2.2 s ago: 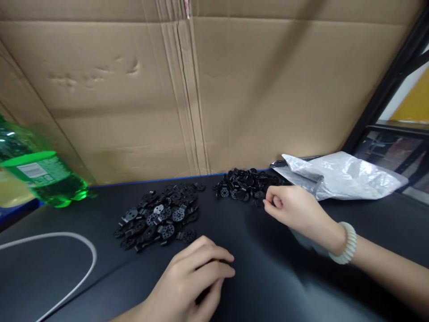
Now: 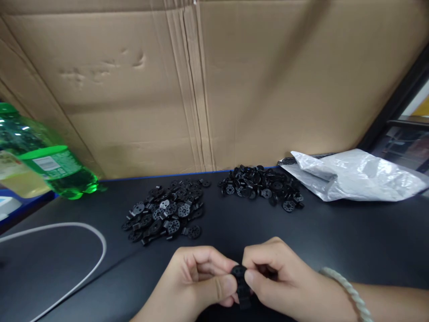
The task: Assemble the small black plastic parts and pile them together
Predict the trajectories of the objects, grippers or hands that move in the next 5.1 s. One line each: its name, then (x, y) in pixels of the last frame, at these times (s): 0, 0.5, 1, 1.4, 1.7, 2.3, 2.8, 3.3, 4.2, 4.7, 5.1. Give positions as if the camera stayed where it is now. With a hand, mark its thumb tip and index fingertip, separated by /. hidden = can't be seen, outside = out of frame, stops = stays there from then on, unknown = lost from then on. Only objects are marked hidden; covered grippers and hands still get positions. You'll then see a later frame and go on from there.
black plastic disc clip: (241, 282) (203, 229) hidden hidden hidden hidden hidden hidden hidden hidden hidden
black plastic disc clip: (289, 205) (289, 205) (292, 206) (294, 207) (240, 252) (238, 268) (239, 273) (203, 218) hidden hidden hidden
black plastic disc clip: hidden hidden hidden hidden hidden hidden hidden hidden hidden (274, 199) (247, 248)
left hand: (243, 283)/(239, 279) (206, 226)/(211, 222) (215, 240)/(229, 240) (227, 269)/(251, 277) (244, 270)/(243, 241) (236, 269)/(242, 284) (235, 283)/(240, 294) (201, 216)/(203, 214) (233, 283)/(256, 283) (234, 269)/(244, 253) (243, 275)/(237, 236)
right hand: (247, 275)/(265, 290) (237, 260)/(239, 286) (277, 210)/(278, 217) (295, 200)/(314, 206) (248, 256)/(256, 261) (240, 274)/(249, 284) (241, 278)/(255, 290) (235, 273)/(235, 282) (286, 191)/(272, 197) (276, 184)/(275, 186) (252, 231)/(251, 227)

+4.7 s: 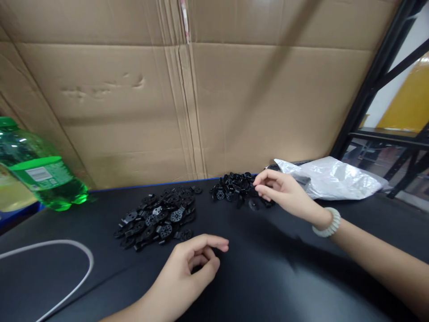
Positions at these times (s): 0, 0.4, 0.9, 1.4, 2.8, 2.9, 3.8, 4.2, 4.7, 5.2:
black plastic disc clip: (255, 199) (232, 240) (224, 241) (220, 238) (225, 256) (225, 257) hidden hidden hidden hidden
left hand: (221, 262)/(231, 249) (229, 265)/(224, 233) (228, 254)/(222, 243) (219, 250)/(221, 248) (224, 255)/(231, 245) (224, 256)/(231, 246) (162, 201)/(167, 203) (208, 252)/(226, 248) (215, 273)/(238, 274) (226, 253)/(227, 255)
right hand: (256, 186)/(256, 187) (235, 225)/(235, 223) (235, 259)/(227, 262) (234, 258)/(221, 256) (226, 249)/(228, 269) (226, 249)/(228, 269) (227, 245)/(225, 263) (251, 207)/(241, 208) (243, 199)/(239, 204) (227, 246)/(227, 247)

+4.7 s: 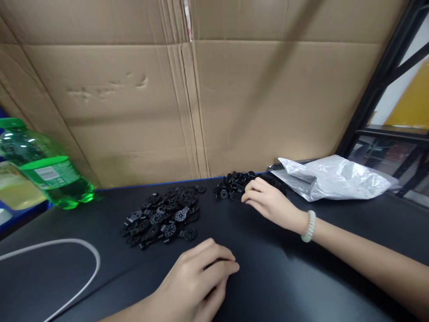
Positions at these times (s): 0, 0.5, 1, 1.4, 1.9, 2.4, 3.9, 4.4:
black plastic disc clip: hidden (237, 262) (240, 280) (226, 246) (226, 248) (231, 256) hidden hidden
left hand: (220, 273)/(243, 273) (232, 253)/(233, 254) (240, 275)/(244, 261) (231, 249)/(227, 257) (231, 254)/(220, 244) (231, 250)/(231, 266) (214, 260)/(233, 250) (219, 251)/(221, 224)
right hand: (248, 198)/(243, 203) (233, 245)/(233, 246) (232, 260)/(230, 271) (233, 230)/(227, 228) (226, 242)/(228, 246) (228, 243)/(236, 251) (226, 194)/(214, 198) (233, 204)/(230, 204)

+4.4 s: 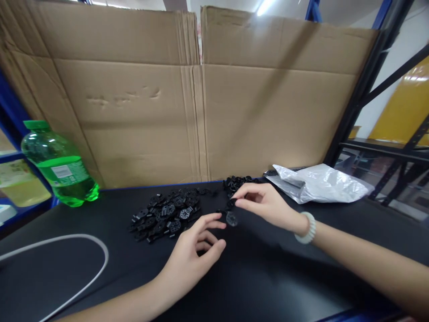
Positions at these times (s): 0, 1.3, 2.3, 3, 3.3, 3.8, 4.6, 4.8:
black plastic disc clip: (231, 213) (228, 245) hidden hidden hidden hidden hidden hidden
black plastic disc clip: hidden (226, 211) (228, 221) (229, 230) (229, 233) (230, 238) (165, 197) hidden
left hand: (222, 239)/(224, 218) (229, 241)/(226, 246) (220, 239)/(227, 230) (227, 235)/(227, 222) (229, 233)/(226, 233) (228, 236)/(229, 236) (168, 192)/(170, 194) (168, 197)/(171, 200)
right hand: (235, 200)/(232, 200) (232, 237)/(233, 255) (231, 222)/(230, 224) (229, 232)/(229, 220) (228, 235)/(228, 232) (229, 234)/(230, 249) (232, 230)/(229, 249) (233, 231)/(230, 251)

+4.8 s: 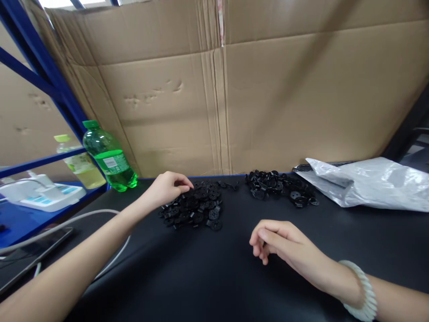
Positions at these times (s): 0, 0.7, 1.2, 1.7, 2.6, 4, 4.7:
black plastic disc clip: hidden hidden (251, 193) (238, 220) (254, 240) (258, 251) (207, 199)
left hand: (190, 188)/(193, 190) (254, 265)/(272, 267) (249, 224)/(254, 221) (241, 223)/(235, 206) (255, 241)/(251, 227) (256, 249)/(254, 237) (204, 197)/(210, 199)
right hand: (257, 230)/(254, 250) (273, 205)/(262, 199) (274, 223)/(255, 207) (271, 247)/(247, 239) (256, 238)/(261, 253) (258, 242)/(275, 256) (257, 230)/(258, 248)

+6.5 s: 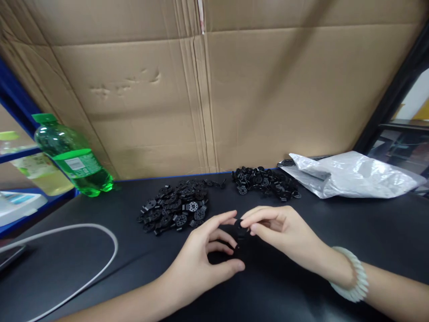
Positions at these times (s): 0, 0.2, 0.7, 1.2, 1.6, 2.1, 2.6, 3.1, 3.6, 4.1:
black plastic disc clip: (242, 230) (241, 233) (238, 247) (238, 250) (194, 207) hidden hidden hidden hidden hidden
black plastic disc clip: (220, 185) (220, 185) (220, 185) (220, 185) (220, 185) (226, 202) (234, 226) (231, 237) (232, 241) (233, 246)
left hand: (242, 267)/(238, 216) (243, 262)/(241, 230) (239, 244)/(233, 244) (240, 243)/(236, 249) (194, 203)/(198, 207) (207, 236)/(222, 235) (234, 233)/(230, 226) (231, 231)/(232, 220) (231, 237)/(234, 227) (233, 242)/(238, 235)
right hand: (249, 227)/(241, 228) (247, 232)/(240, 235) (239, 245)/(241, 257) (237, 242)/(238, 259) (242, 224)/(236, 233) (206, 189)/(204, 186) (235, 225)/(240, 217) (235, 230)/(244, 238) (234, 232)/(242, 257) (234, 236)/(248, 263)

